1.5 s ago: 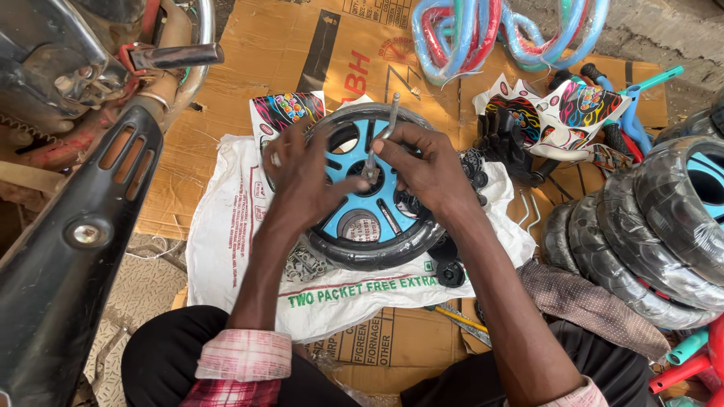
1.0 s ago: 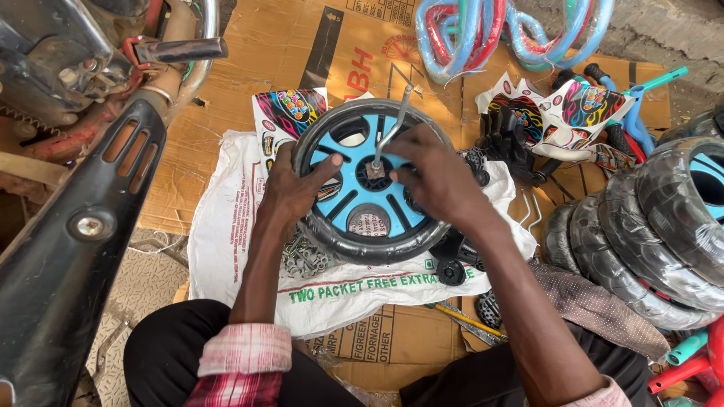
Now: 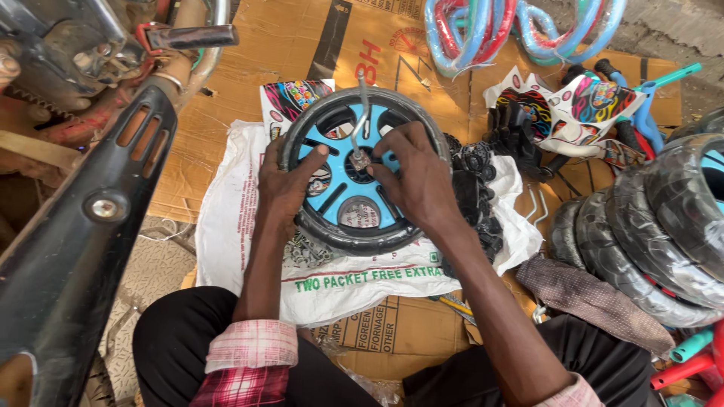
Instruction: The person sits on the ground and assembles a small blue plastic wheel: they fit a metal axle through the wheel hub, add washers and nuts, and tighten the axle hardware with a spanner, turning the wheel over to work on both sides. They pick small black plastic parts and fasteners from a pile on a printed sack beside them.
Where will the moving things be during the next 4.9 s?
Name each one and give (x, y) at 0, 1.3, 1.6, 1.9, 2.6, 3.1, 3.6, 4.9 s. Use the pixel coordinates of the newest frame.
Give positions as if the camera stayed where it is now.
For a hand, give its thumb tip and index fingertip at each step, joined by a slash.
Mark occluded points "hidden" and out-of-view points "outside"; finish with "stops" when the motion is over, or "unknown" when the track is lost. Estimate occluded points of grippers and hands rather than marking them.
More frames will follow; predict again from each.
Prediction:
blue spoked wheel with black tyre: (364, 171) (372, 174) (373, 175) (372, 176) (373, 174) (372, 174) (374, 175) (397, 176)
bent metal crank axle: (361, 122) (380, 126) (378, 124) (376, 127) (376, 124) (377, 122) (380, 123) (441, 126)
left hand: (327, 151)/(300, 137) (335, 153)/(305, 143) (335, 152)/(303, 143) (333, 151)/(309, 143) (333, 150)/(305, 145) (332, 150)/(305, 145) (334, 148)/(307, 145) (315, 173)/(350, 160)
right hand: (374, 172)/(378, 152) (381, 166)/(383, 148) (364, 174)/(385, 159) (400, 170)/(387, 152) (405, 162)/(382, 157) (402, 160)/(382, 159) (402, 164)/(384, 156) (397, 164)/(414, 163)

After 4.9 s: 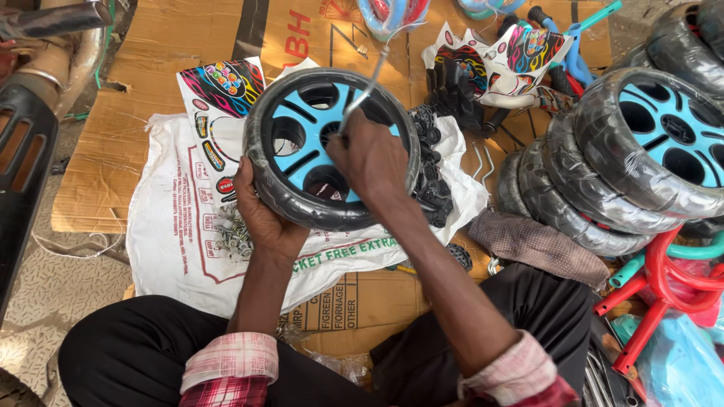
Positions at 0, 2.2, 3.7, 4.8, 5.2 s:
blue spoked wheel with black tyre: (330, 149) hidden (312, 149) (325, 145) (319, 141)
bent metal crank axle: (366, 90) hidden (369, 113) (374, 110) (386, 125)
silver ring spanner: hidden hidden (580, 210) (455, 144) (398, 199)
right hand: (328, 136)/(346, 134) (613, 368)/(609, 349) (701, 205)/(682, 198) (505, 164)/(504, 164) (423, 235)/(420, 238)

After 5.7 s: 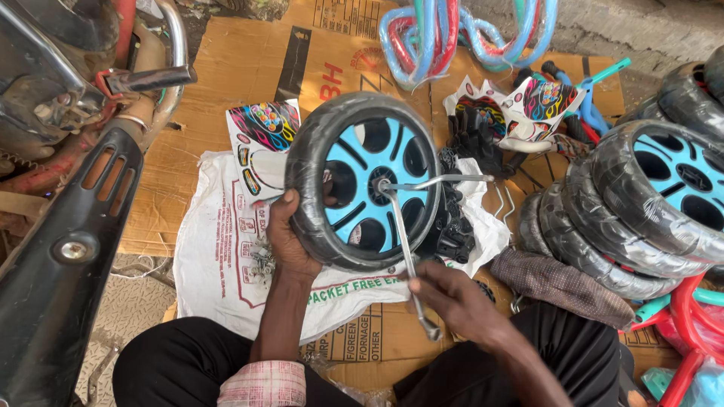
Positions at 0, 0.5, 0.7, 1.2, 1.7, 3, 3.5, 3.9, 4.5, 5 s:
blue spoked wheel with black tyre: (363, 182) (360, 180) (360, 183) (366, 177) (359, 177) (357, 144) (352, 162) (351, 175) (359, 179) (340, 157)
bent metal crank axle: (432, 181) (436, 179) (431, 190) (443, 189) (426, 185) (445, 146) (429, 154) (419, 142) (431, 144) (403, 160)
silver ring spanner: (407, 258) (403, 273) (444, 211) (390, 268) (439, 189) hidden (441, 179) (431, 197) (432, 181) (433, 166)
left hand: (288, 193)/(313, 175) (301, 201)/(323, 189) (285, 196)/(310, 178) (313, 206)/(319, 193) (282, 188)/(310, 170) (330, 195)/(319, 158) (292, 196)/(313, 181) (303, 193)/(318, 179) (364, 209)/(340, 170) (265, 176)/(285, 161)
right hand: (417, 277)/(408, 284) (410, 220)/(396, 237) (423, 202)/(420, 212) (398, 213)/(386, 232) (425, 186)/(425, 190) (405, 169)/(391, 172) (396, 179)/(399, 168) (398, 180)/(397, 174) (396, 174)/(398, 177) (386, 174)/(389, 152)

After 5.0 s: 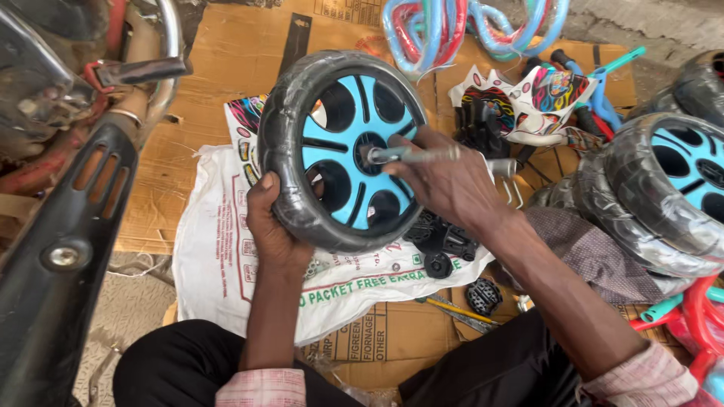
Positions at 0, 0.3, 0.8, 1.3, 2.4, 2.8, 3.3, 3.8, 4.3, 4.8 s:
blue spoked wheel with black tyre: (344, 151) (349, 158) (348, 169) (353, 167) (349, 157) (340, 171) (329, 173) (318, 166) (314, 175) (309, 176)
bent metal crank axle: (409, 155) (399, 139) (403, 160) (406, 154) (418, 145) (397, 156) (395, 156) (378, 157) (377, 173) (364, 161)
silver ring spanner: (441, 162) (428, 169) (426, 180) (431, 195) (418, 200) (405, 200) (397, 210) (408, 214) (476, 239) (442, 263)
left hand: (266, 172)/(287, 156) (258, 176)/(284, 163) (268, 185)/(289, 172) (270, 179)/(292, 170) (305, 182)/(291, 134) (284, 180)/(290, 174) (272, 181)/(287, 170) (267, 176)/(268, 145) (272, 176)/(273, 148) (258, 169)/(270, 159)
right hand: (392, 170)/(396, 147) (391, 177)/(390, 154) (390, 184)/(402, 190) (439, 199)/(454, 210) (419, 200)/(426, 217) (414, 205)/(426, 215) (409, 212)/(420, 220) (409, 223)/(419, 239) (477, 245)/(480, 234) (398, 250)/(397, 250)

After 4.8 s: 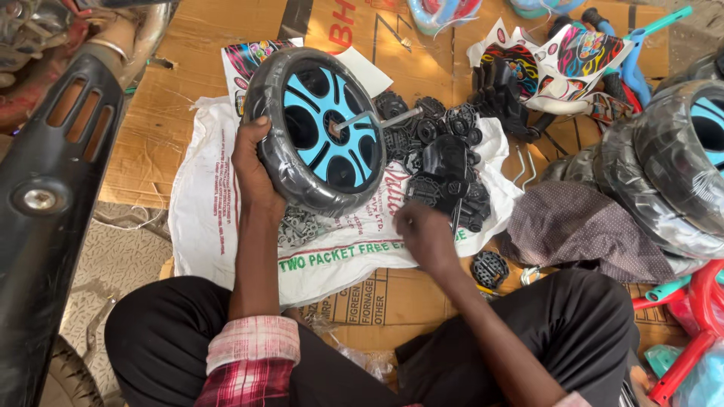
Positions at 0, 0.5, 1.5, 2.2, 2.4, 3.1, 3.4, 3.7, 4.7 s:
right hand: (403, 216)/(402, 216) (422, 105)/(423, 104) (411, 124)/(402, 105) (400, 121)/(402, 110) (395, 129)/(393, 110) (357, 106)/(371, 113) (348, 121)/(373, 120) (364, 112)/(370, 103) (341, 137)/(352, 122)

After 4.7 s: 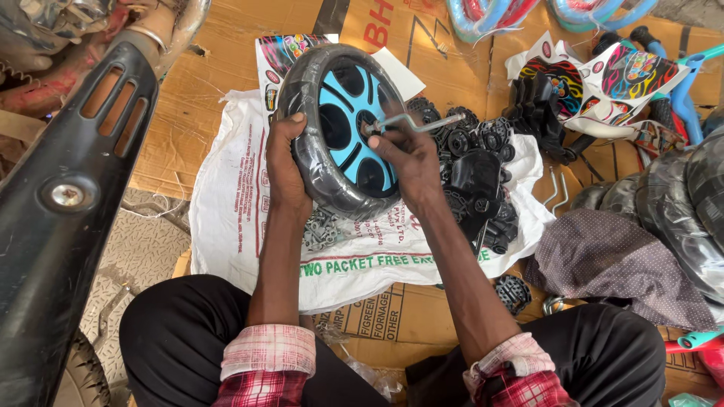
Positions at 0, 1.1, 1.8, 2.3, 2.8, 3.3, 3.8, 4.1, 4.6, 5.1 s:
blue spoked wheel with black tyre: (343, 131) (347, 131) (347, 133) (345, 133) (347, 136) (364, 113) (354, 116) (371, 123) (380, 136) (395, 129)
bent metal crank axle: (409, 123) (409, 127) (410, 127) (408, 127) (410, 133) (419, 117) (414, 117) (433, 142) (436, 159) (466, 170)
silver ring spanner: (481, 243) (481, 243) (481, 243) (481, 243) (481, 243) (572, 213) (517, 174) (471, 184) (468, 163) (466, 175)
left hand: (295, 117)/(307, 102) (293, 119)/(308, 117) (294, 119)/(308, 119) (294, 120)/(309, 117) (316, 112)/(302, 104) (307, 110)/(305, 94) (306, 111)/(301, 106) (322, 117)/(317, 94) (321, 123)/(328, 101) (354, 127)/(348, 102)
right hand: (372, 144)/(384, 129) (389, 152)/(387, 136) (388, 150)/(384, 129) (363, 130)/(365, 125) (509, 207)/(521, 203) (541, 220)/(557, 197) (504, 184)/(490, 171) (462, 185)/(454, 185) (456, 153)/(448, 158) (452, 169)/(457, 173)

